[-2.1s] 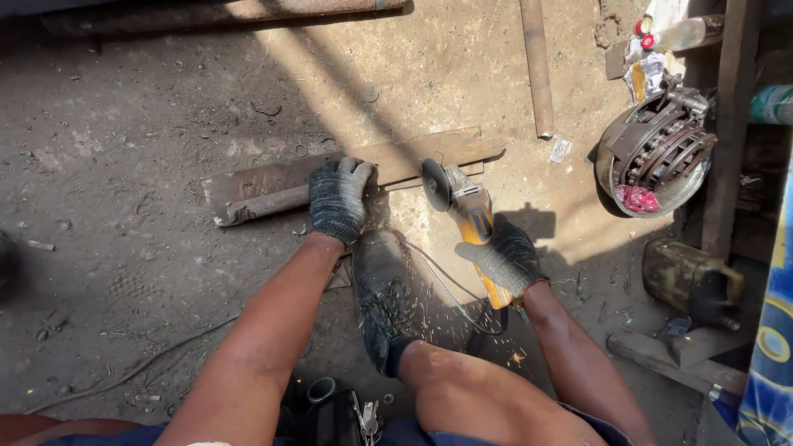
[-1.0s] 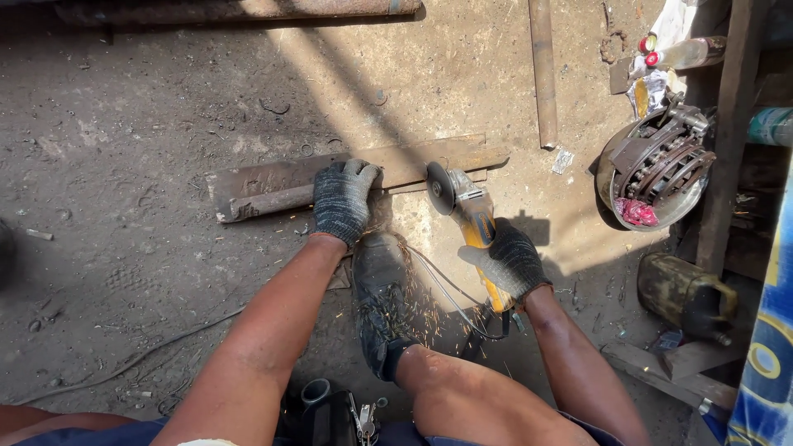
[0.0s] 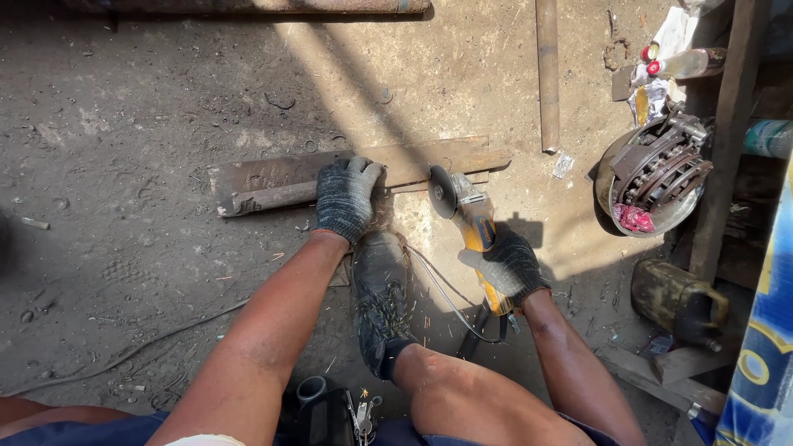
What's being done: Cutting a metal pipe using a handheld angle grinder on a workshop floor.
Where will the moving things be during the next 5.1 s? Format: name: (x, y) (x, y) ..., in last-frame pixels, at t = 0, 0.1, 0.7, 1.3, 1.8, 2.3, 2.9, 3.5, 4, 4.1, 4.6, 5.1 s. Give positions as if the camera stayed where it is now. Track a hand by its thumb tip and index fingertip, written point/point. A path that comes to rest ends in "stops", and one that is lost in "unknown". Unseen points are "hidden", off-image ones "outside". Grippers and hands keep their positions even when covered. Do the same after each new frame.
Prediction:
yellow angle grinder: (477, 230) (477, 230) (477, 224) (475, 226) (475, 230) (476, 228) (476, 228) (476, 231) (496, 233) stops
right hand: (457, 257)/(484, 242) (458, 255)/(485, 243) (458, 248)/(479, 241) (457, 250)/(483, 240) (454, 256)/(481, 243) (457, 253)/(482, 242) (454, 253)/(478, 243) (454, 255)/(482, 240) (464, 256)/(490, 243) (467, 259)/(492, 246) (474, 259)/(495, 241) (473, 255)/(496, 241)

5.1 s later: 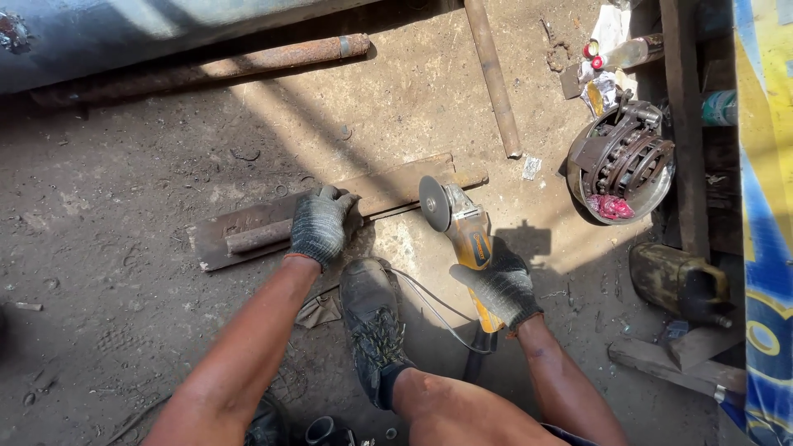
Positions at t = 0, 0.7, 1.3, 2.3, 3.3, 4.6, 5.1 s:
left hand: (356, 224)/(354, 201) (309, 224)/(302, 206) stops
right hand: (449, 268)/(471, 250) (446, 269)/(472, 252) (440, 268)/(468, 249) (438, 265)/(467, 249) (447, 272)/(476, 252) (428, 281)/(465, 267) (426, 271)/(473, 258)

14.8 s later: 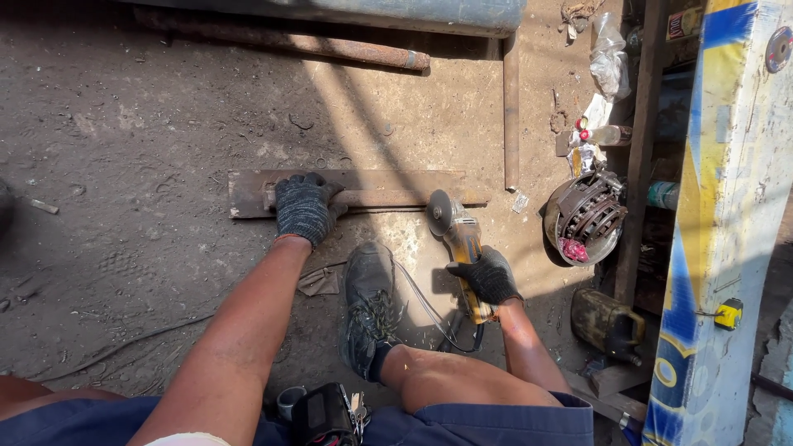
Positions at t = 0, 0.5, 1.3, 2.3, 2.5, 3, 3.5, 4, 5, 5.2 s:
right hand: (445, 267)/(470, 265) (432, 266)/(459, 263) (461, 268)/(459, 250) (434, 264)/(458, 259) (437, 265)/(461, 260) (442, 272)/(469, 268) (443, 265)/(464, 261) (433, 268)/(454, 267) (437, 264)/(463, 261) (436, 264)/(461, 260)

